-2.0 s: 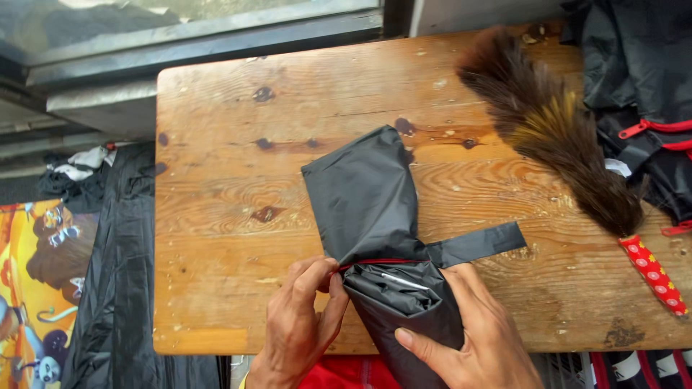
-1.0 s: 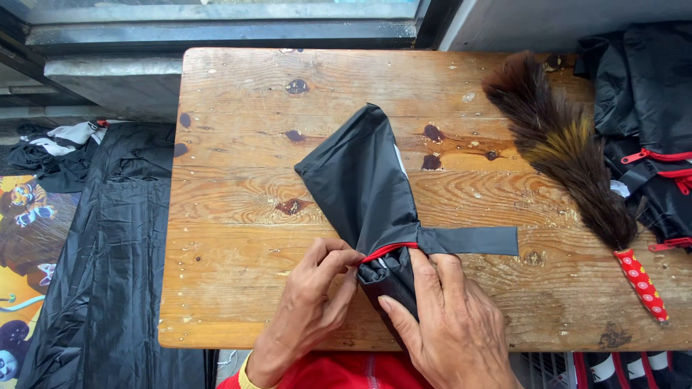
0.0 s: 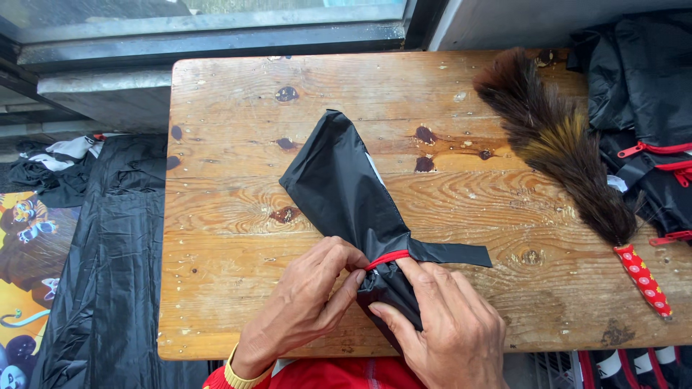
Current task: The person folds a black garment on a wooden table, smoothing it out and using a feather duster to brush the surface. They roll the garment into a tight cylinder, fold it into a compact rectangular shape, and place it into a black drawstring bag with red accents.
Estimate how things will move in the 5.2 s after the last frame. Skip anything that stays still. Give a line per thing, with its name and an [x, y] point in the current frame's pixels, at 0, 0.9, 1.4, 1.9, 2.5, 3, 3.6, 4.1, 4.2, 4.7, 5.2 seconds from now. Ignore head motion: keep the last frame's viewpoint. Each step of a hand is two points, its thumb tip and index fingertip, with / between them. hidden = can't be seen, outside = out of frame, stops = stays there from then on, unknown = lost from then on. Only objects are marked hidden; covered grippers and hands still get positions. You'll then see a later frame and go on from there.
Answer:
black pouch with red zipper: [346, 192] [348, 192] [352, 192] [355, 190] [354, 192] [370, 185] [383, 172] [373, 138] [356, 177] [370, 253] [376, 283]
folded black garment: [389, 299] [379, 296] [386, 299] [387, 299] [387, 316] [390, 319] [405, 312] [387, 290] hidden hidden hidden
left hand: [362, 274]/[362, 270] [362, 279]/[365, 270] [363, 280]/[368, 271] [364, 280]/[369, 271] [368, 293]/[371, 279] [366, 278]/[370, 261] [374, 264]/[378, 255] [354, 271]/[330, 180] [362, 271]/[346, 186] [365, 276]/[352, 169] [364, 224]/[374, 212]
right hand: [371, 303]/[400, 259] [372, 285]/[391, 261] [379, 286]/[406, 290] [377, 281]/[406, 270] [378, 278]/[412, 271] [387, 266]/[413, 248] [407, 253]/[435, 236] [417, 255]/[459, 239] [414, 248]/[448, 231] [435, 173]/[431, 203] [397, 269]/[398, 230]

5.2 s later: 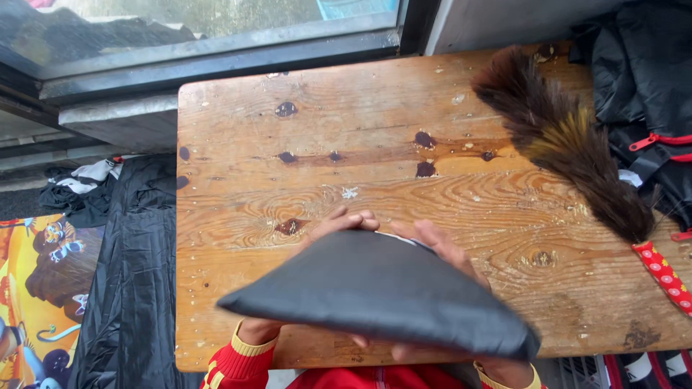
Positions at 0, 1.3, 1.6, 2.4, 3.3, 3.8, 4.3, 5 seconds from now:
black pouch with red zipper: [378, 294] [384, 330] [371, 360] [313, 334] [290, 286] [322, 289] [363, 281] [336, 223]
folded black garment: hidden [382, 235] [366, 271] [413, 331] [393, 311] [418, 320] [394, 288] [435, 250]
left hand: [364, 234]/[374, 222] [310, 349]/[281, 231] [327, 283]/[328, 235] [363, 365]/[346, 261] [369, 324]/[369, 274] [403, 374]/[390, 260] [408, 328]/[398, 256] [293, 257]/[301, 186]
right hand: [399, 278]/[398, 239] [396, 322]/[417, 245] [378, 344]/[394, 258] outside/[475, 251] [408, 328]/[386, 307] [420, 331]/[411, 301] [410, 292]/[404, 281] [431, 226]/[439, 191]

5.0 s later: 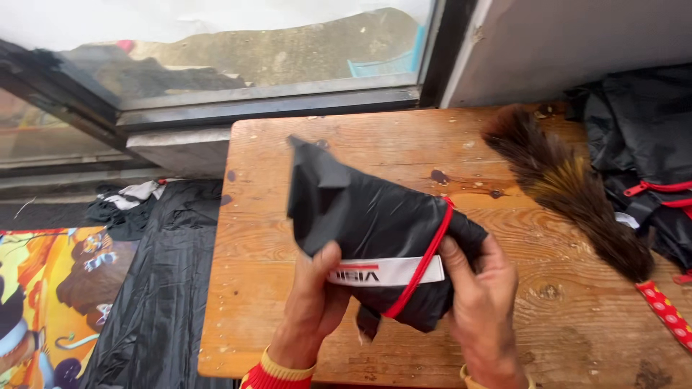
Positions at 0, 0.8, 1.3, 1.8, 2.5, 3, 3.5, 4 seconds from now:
black pouch with red zipper: [368, 232] [393, 226] [412, 239] [447, 325] [435, 319] [433, 320] [431, 323] [436, 320]
folded black garment: [449, 259] hidden hidden [444, 326] [421, 347] [430, 340] [438, 332] [446, 325]
left hand: [336, 250]/[341, 202] [391, 257]/[380, 216] [430, 280]/[422, 246] [416, 385]/[412, 309] [415, 351]/[420, 331] [417, 364]/[418, 343] [414, 357]/[413, 332] [396, 300]/[388, 292]
right hand: [446, 241]/[452, 215] [400, 287]/[405, 273] [422, 279]/[442, 258] [476, 325]/[482, 322] [437, 329]/[457, 316] [438, 365]/[431, 346] [438, 372]/[442, 339] [458, 378]/[469, 333]

